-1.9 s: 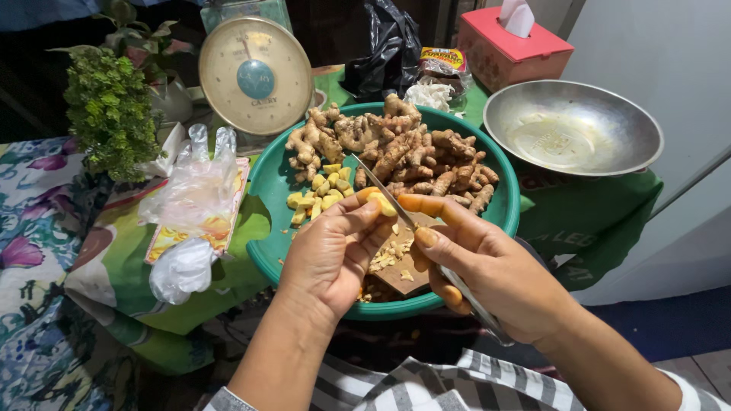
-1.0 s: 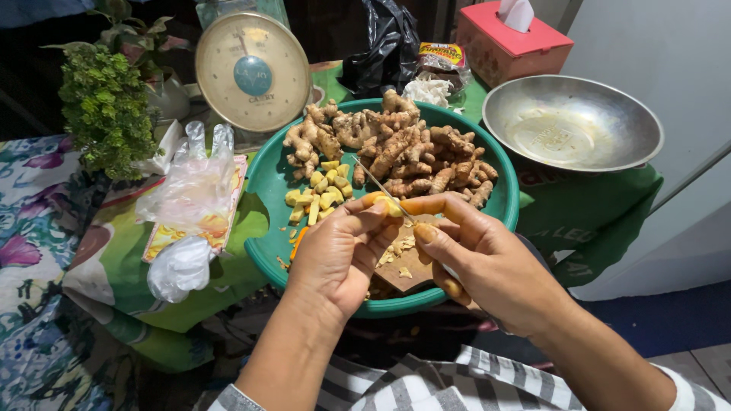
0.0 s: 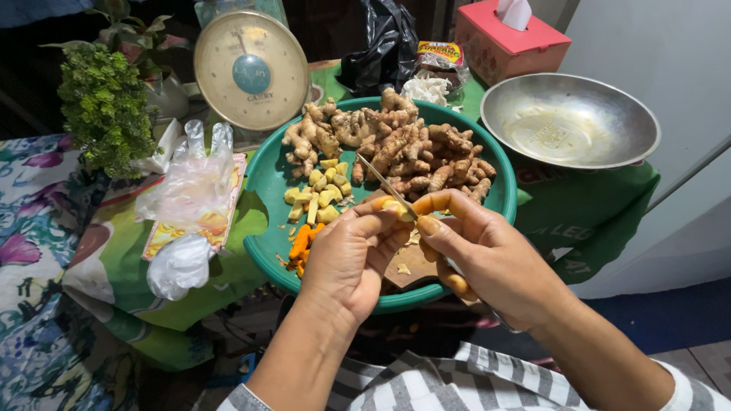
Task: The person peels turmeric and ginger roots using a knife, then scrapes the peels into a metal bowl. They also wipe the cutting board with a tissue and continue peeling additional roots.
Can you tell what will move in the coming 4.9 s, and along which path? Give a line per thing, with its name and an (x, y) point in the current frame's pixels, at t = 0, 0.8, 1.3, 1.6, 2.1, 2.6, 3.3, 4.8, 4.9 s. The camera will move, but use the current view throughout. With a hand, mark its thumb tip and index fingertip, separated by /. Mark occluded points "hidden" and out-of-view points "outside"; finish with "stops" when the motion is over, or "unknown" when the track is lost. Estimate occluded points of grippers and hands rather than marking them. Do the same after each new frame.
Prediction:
steel kitchen knife: (429, 237) (466, 239) (444, 237) (433, 227) (434, 227) (455, 240) (443, 234) (446, 240) (443, 240)
small peeled ginger piece: (394, 209) (406, 211) (402, 205) (392, 200) (399, 205) (412, 204) (395, 200) (402, 204) (401, 206)
right hand: (426, 225)/(412, 214) (462, 183)/(454, 221) (444, 218)/(417, 203) (432, 224)/(408, 202) (433, 220)/(415, 204) (461, 202)/(441, 216) (434, 224)/(412, 199) (442, 225)/(415, 199) (435, 226)/(409, 203)

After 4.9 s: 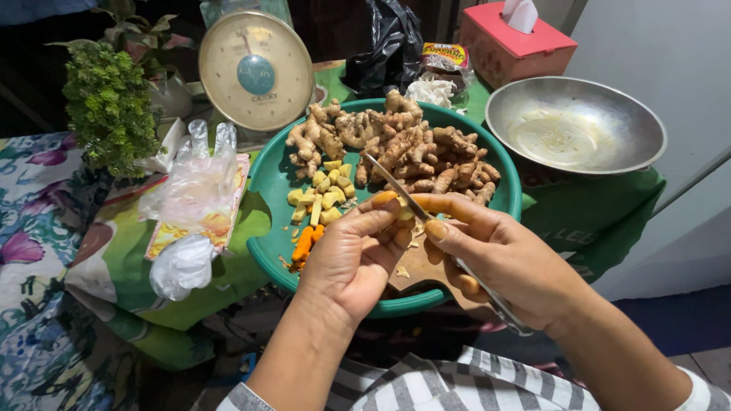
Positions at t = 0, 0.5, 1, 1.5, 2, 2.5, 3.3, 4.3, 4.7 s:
steel kitchen knife: (447, 242) (459, 239) (447, 242) (437, 238) (455, 238) (445, 244) (446, 255) (475, 235) (487, 239)
small peeled ginger piece: (404, 208) (405, 212) (403, 208) (405, 218) (401, 207) (401, 213) (403, 230) (377, 202) (302, 223)
left hand: (388, 210)/(390, 198) (390, 211)/(395, 196) (392, 211)/(394, 196) (391, 210)/(391, 198) (386, 204)/(390, 194) (388, 208)/(381, 197) (393, 222)/(395, 211) (366, 204)/(367, 191) (304, 229)/(296, 219)
right hand: (438, 228)/(413, 204) (449, 208)/(439, 217) (445, 227)/(420, 200) (427, 231)/(404, 207) (456, 228)/(425, 204) (439, 232)/(411, 209) (443, 231)/(416, 217) (471, 208)/(460, 232) (450, 233)/(443, 225)

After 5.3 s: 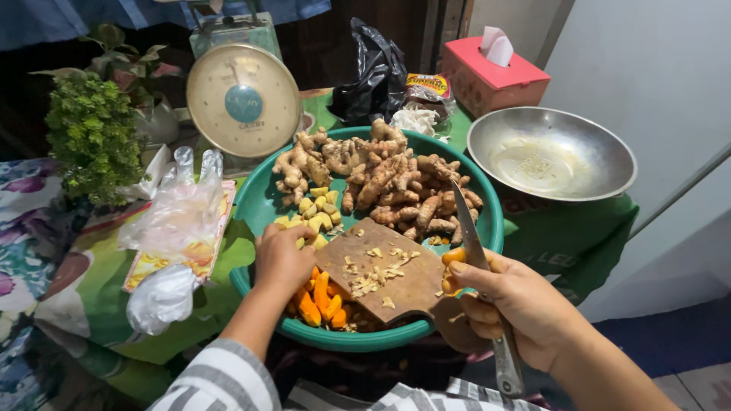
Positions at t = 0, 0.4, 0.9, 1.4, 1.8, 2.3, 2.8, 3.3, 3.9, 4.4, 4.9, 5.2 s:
steel kitchen knife: (482, 280) (485, 294) (464, 303) (456, 261) (423, 291) (422, 251) (433, 236) (457, 251) (445, 289) (451, 300) (430, 297) (425, 298)
peeled yellow ginger chunk: hidden hidden hidden (364, 235) (313, 213) (328, 224) (335, 226) (381, 247) (394, 269) (396, 269) (389, 265) (390, 266)
pile of ginger peel scraps: (377, 272) (377, 272) (377, 272) (377, 272) (370, 274) (370, 243) (368, 226) (381, 226) stops
left hand: (310, 250)/(311, 234) (340, 243)/(324, 232) (325, 237)/(314, 224) (363, 238)/(358, 227) (310, 212)/(304, 206) (328, 230)/(322, 219) (333, 231)/(326, 221) (376, 249)/(370, 245) (388, 271)/(383, 269) stops
right hand: (456, 269)/(450, 275) (459, 275)/(455, 281) (445, 280)/(439, 288) (447, 250)/(436, 236) (423, 295)/(406, 290) (413, 254)/(405, 248) (421, 240)/(413, 236) (438, 236)/(449, 251) (464, 314)/(425, 274) (501, 347)/(442, 285) (443, 328)/(410, 273) (435, 321)/(408, 279)

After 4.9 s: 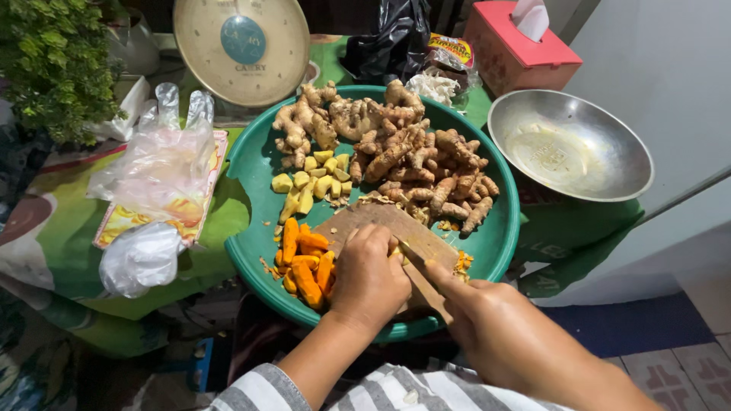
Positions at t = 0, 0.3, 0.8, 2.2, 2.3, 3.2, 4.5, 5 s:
steel kitchen knife: (445, 291) (439, 291) (439, 296) (467, 254) (453, 240) (420, 220) (433, 271) (409, 263)
peeled yellow ginger chunk: (400, 249) (400, 250) (403, 255) (381, 232) (355, 221) hidden hidden hidden
peeled yellow ginger chunk: hidden hidden hidden hidden hidden (292, 154) (391, 230) (384, 234)
left hand: (396, 256)/(391, 251) (394, 253)/(391, 250) (394, 255)/(389, 253) (387, 238)/(382, 223) (360, 226)/(355, 211) (295, 154)/(292, 149) (382, 239)/(380, 238) (378, 237)/(377, 237)
right hand: (456, 325)/(426, 263) (447, 316)/(422, 268) (453, 331)/(427, 275) (459, 260)/(449, 257) (436, 252)/(433, 240) (408, 227)/(408, 222) (446, 300)/(417, 251) (421, 279)/(393, 238)

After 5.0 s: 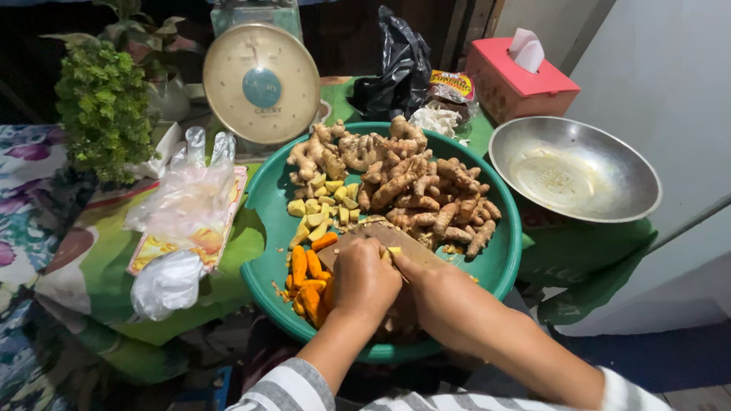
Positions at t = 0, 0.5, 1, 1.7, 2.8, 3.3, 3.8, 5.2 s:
steel kitchen knife: (413, 280) (494, 299) (458, 260) (440, 263) (433, 285) (419, 278) (416, 284) (425, 247)
peeled yellow ginger chunk: (391, 253) (400, 252) (385, 228) hidden hidden hidden hidden hidden
left hand: (385, 256)/(384, 257) (397, 263)/(391, 236) (385, 234)/(385, 223) (295, 224)/(295, 222) (384, 252)/(377, 249) (390, 252)/(382, 247) (372, 248)/(369, 248) (297, 211)/(300, 202)
right hand: (425, 294)/(399, 257) (500, 295)/(480, 277) (455, 250)/(444, 236) (439, 259)/(425, 247) (439, 308)/(416, 264) (429, 294)/(408, 265) (423, 290)/(406, 272) (421, 247)/(415, 227)

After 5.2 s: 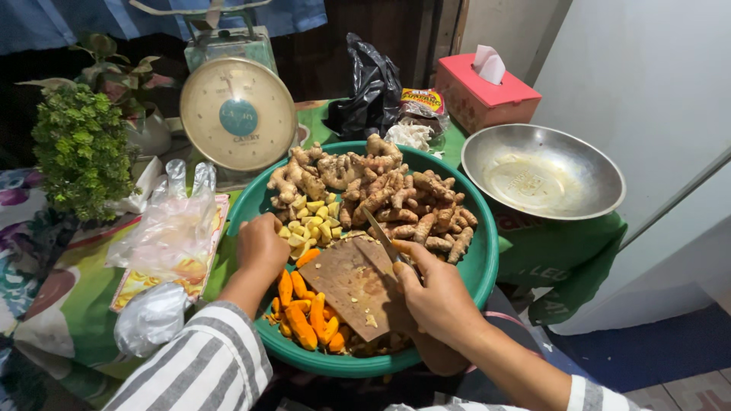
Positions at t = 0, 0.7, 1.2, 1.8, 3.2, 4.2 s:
steel kitchen knife: (400, 263) (399, 264) (404, 288) (404, 298) (384, 288) (496, 300)
peeled yellow ginger chunk: hidden (335, 237) (370, 268) (371, 268) (365, 270) hidden
left hand: (276, 236)/(278, 226) (334, 238)/(333, 227) (366, 264)/(355, 259) (364, 264)/(354, 262) (363, 267)/(351, 264) (402, 277)/(396, 248)
right hand: (396, 263)/(389, 243) (397, 267)/(391, 249) (399, 299)/(382, 264) (407, 315)/(392, 288) (382, 291)/(366, 272) (496, 299)/(480, 277)

